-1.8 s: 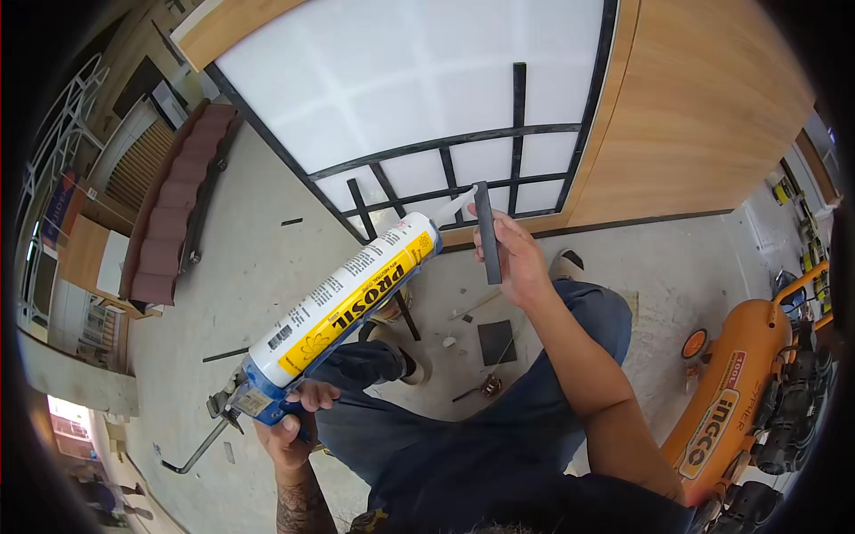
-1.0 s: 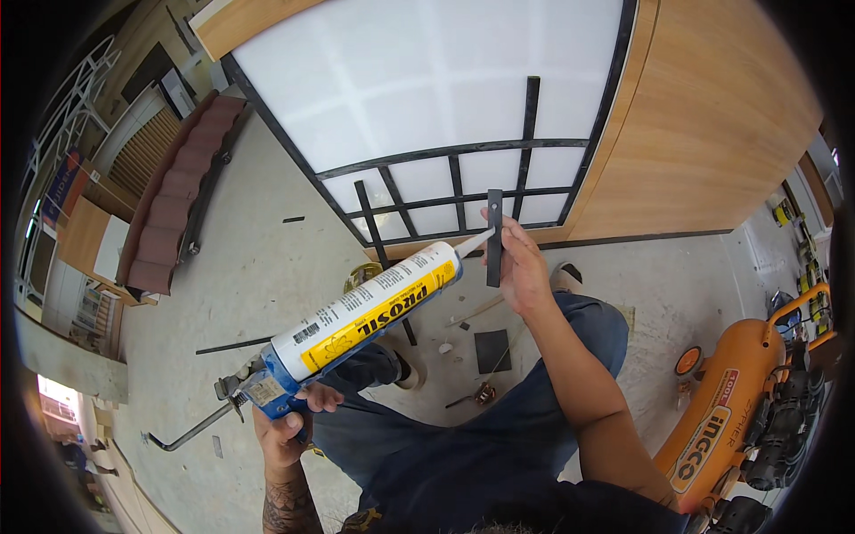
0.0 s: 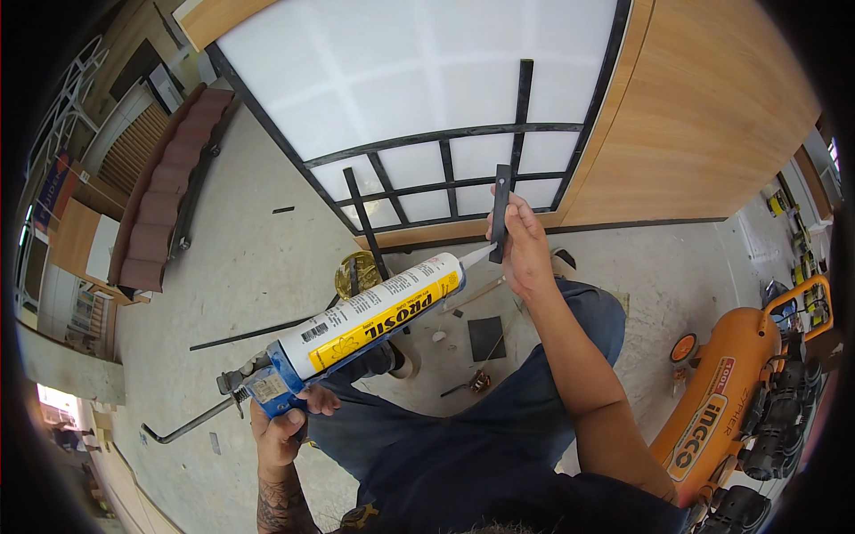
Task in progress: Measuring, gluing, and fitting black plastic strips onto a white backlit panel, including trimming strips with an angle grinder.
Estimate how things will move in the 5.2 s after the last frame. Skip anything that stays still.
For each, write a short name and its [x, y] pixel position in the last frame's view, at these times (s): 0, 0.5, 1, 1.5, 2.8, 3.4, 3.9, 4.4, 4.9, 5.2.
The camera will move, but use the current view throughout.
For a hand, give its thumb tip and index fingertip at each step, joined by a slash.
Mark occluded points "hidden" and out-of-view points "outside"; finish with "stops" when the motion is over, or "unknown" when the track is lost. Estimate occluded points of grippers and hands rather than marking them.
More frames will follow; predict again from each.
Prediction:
blue caulking gun with sealant tube: [342, 335] [336, 339] [339, 337] [345, 339] [312, 487] [341, 479] [350, 482] [326, 484] [326, 484] hidden
short black plastic strip: [500, 215] [494, 217] [491, 221] [497, 221] [473, 283] [473, 284] [454, 288] [412, 314] [432, 309] [451, 303]
left hand: [298, 416]/[306, 391] [298, 417]/[304, 391] [300, 416]/[304, 394] [304, 420]/[309, 395] [331, 484]/[325, 488] [368, 466]/[357, 482] [372, 464]/[361, 476] [267, 386]/[269, 378] [390, 301]/[391, 305] [394, 281]/[397, 288]
right hand: [509, 202]/[493, 190] [502, 205]/[488, 193] [499, 209]/[486, 197] [505, 209]/[492, 197] [468, 265]/[465, 260] [469, 274]/[458, 270] [455, 274]/[443, 270] [415, 308]/[402, 299] [440, 308]/[424, 296] [462, 296]/[443, 287]

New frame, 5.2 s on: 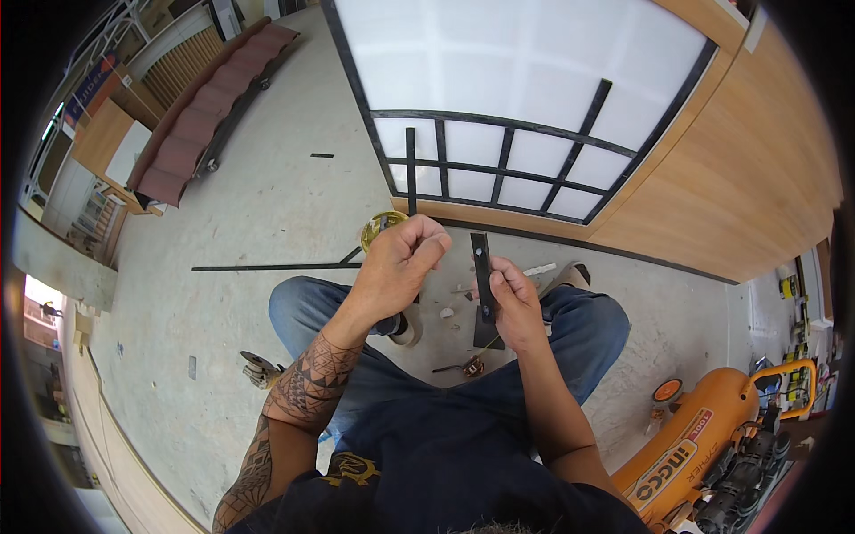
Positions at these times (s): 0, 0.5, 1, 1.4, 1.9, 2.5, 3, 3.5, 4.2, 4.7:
short black plastic strip: [484, 278] [550, 244] [566, 202] [531, 191] [511, 175] [516, 166] [515, 155] [515, 93] stops
left hand: [443, 240]/[442, 248] [384, 241]/[394, 226] [452, 204]/[452, 195] [481, 211]/[476, 192] [475, 198]/[473, 181] [506, 146]/[501, 135] [509, 132]/[507, 127] [513, 71]/[509, 68] stops
right hand: [496, 273]/[479, 261] [557, 244]/[553, 229] [579, 207]/[576, 199] [554, 190]/[540, 189] [533, 172]/[524, 174] [505, 173]/[519, 163] [513, 179]/[529, 169] [564, 182]/[568, 183] stops

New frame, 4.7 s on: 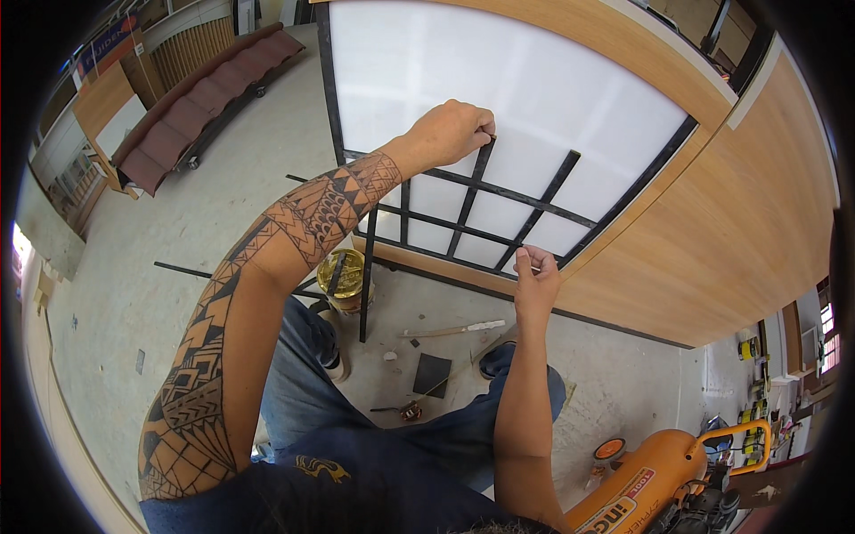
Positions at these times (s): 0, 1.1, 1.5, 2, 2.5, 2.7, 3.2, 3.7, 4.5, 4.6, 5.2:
tape measure with yellow blade: [412, 411] [412, 411] [412, 411] [412, 411] [412, 411] [412, 411] [412, 411] [412, 411] [409, 407] [405, 397] [339, 261]
left hand: [486, 138]/[484, 135] [491, 126]/[488, 124] [491, 126]/[485, 126] [491, 129]/[487, 125] [479, 178]/[463, 177] [480, 178]/[465, 180] [478, 181]/[462, 185] [433, 349]/[427, 349] [410, 419]/[413, 405] [404, 410]/[408, 400] [348, 270]/[348, 269]
right hand: [523, 250]/[524, 251] [510, 252]/[512, 252] [507, 253]/[509, 253] [507, 253]/[509, 253] [508, 253]/[510, 254] [509, 252]/[512, 253] [506, 259]/[508, 261] [522, 249]/[523, 252] [512, 266]/[514, 265] [515, 264]/[516, 265] [526, 252]/[525, 249]

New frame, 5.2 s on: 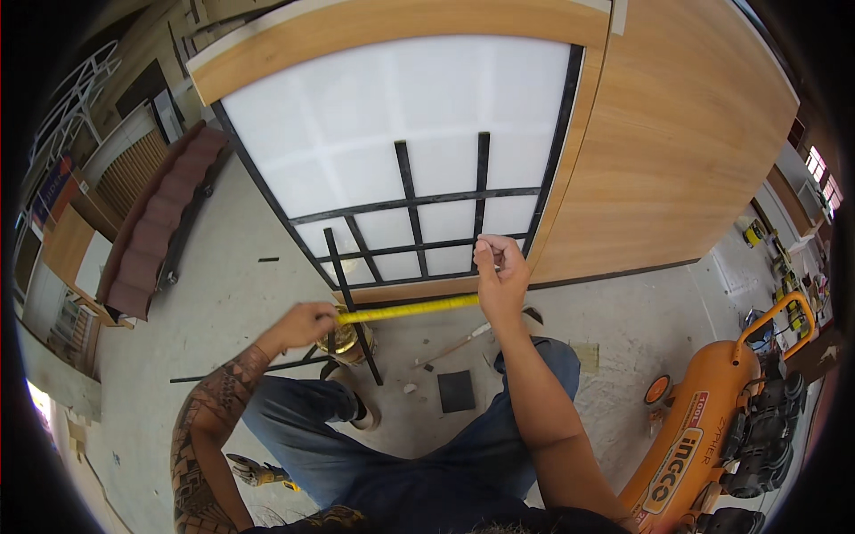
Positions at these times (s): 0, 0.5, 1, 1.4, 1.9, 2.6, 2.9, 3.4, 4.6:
short black plastic strip: [331, 342] [331, 342] [331, 342] [331, 342] [331, 342] [331, 342] [331, 342] [331, 342] [321, 312]
tape measure with yellow blade: [325, 319] [333, 169] [350, 162] [352, 162] [352, 161] [422, 408] [423, 430] [428, 437] [428, 437]
left hand: [336, 324]/[337, 323] [343, 166]/[340, 169] [359, 158]/[356, 161] [359, 157]/[359, 160] [361, 156]/[357, 159] [432, 434]/[435, 418] [439, 449]/[431, 434] [422, 445]/[414, 445] [317, 324]/[331, 327]
right hand: [482, 245]/[481, 242] [456, 246]/[457, 243] [465, 248]/[466, 247] [456, 250]/[457, 251] [450, 249]/[452, 250] [461, 260]/[462, 260] [464, 261]/[468, 260] [454, 274]/[460, 269] [378, 314]/[379, 302]

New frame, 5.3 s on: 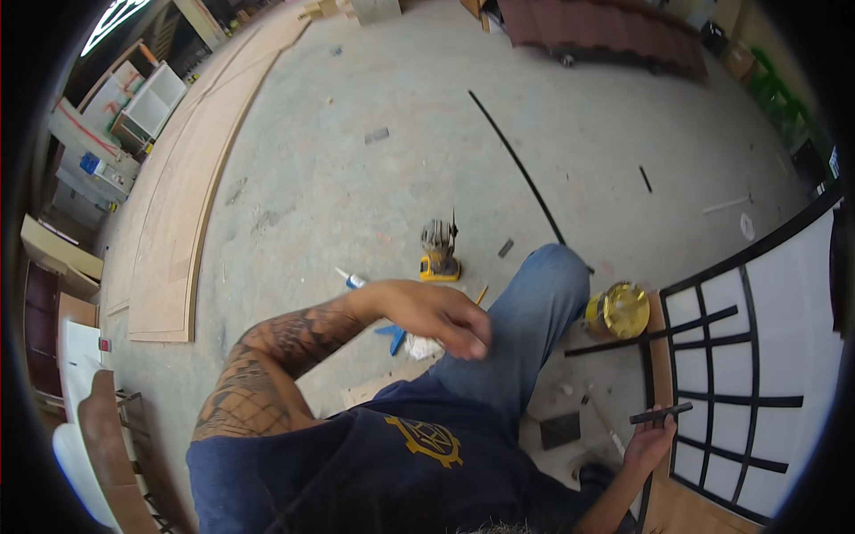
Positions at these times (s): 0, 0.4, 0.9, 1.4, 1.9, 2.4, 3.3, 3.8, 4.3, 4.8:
blue caulking gun with sealant tube: [377, 310] [375, 306] [386, 310] [339, 255] [333, 54] [637, 319] [642, 331] [665, 358] [667, 377] [655, 349]
short black plastic strip: [660, 414] [632, 422] [623, 439] [632, 424] [648, 413] [666, 425] [667, 418] [673, 432] [672, 442] [669, 432]
left hand: [480, 352]/[478, 353] [401, 342]/[387, 327] [405, 338]/[395, 328] [354, 268]/[346, 264] [280, 156]/[304, 118] [543, 330]/[576, 320] [560, 341]/[589, 335] [580, 359]/[609, 360] [585, 365]/[611, 367] [578, 350]/[604, 343]
right hand: [672, 417]/[666, 408] [647, 428]/[640, 426] [631, 439]/[625, 440] [643, 425]/[636, 425] [662, 423]/[661, 407] [681, 440]/[685, 419] [679, 434]/[685, 414] [684, 444]/[688, 423] [690, 453]/[694, 431] [682, 447]/[686, 428]

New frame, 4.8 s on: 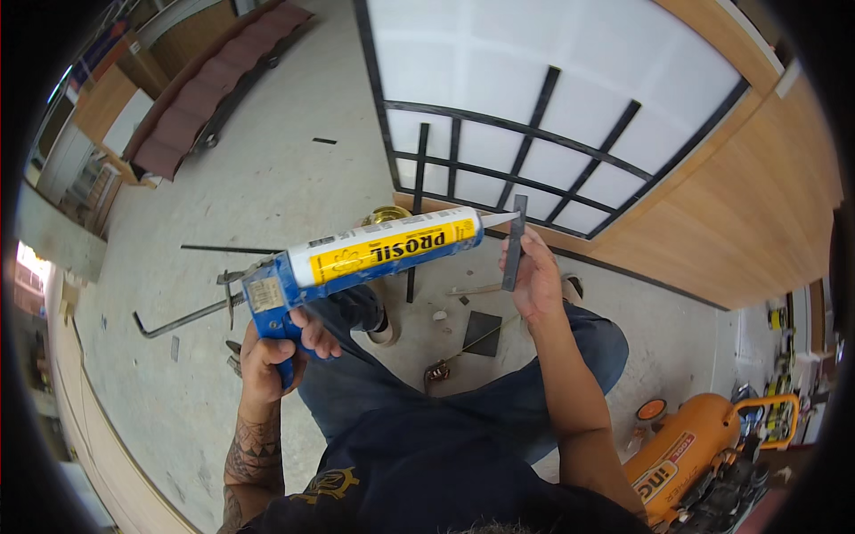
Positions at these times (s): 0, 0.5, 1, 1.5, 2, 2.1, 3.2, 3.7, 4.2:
blue caulking gun with sealant tube: [354, 260] [369, 261] [369, 261] [372, 260] [368, 255] [368, 256] [372, 291] stops
short black plastic strip: [514, 243] [522, 246] [521, 246] [522, 245] [522, 245] [523, 245] [542, 237] stops
left hand: [286, 352]/[302, 320] [292, 353]/[309, 322] [293, 350]/[308, 322] [295, 351]/[311, 321] [291, 350]/[308, 320] [291, 351]/[308, 321] [290, 365]/[308, 338] stops
right hand: [529, 237]/[516, 224] [534, 242]/[522, 226] [535, 241]/[522, 227] [535, 241]/[521, 227] [536, 241]/[523, 226] [536, 241]/[522, 226] [554, 234]/[542, 218] stops

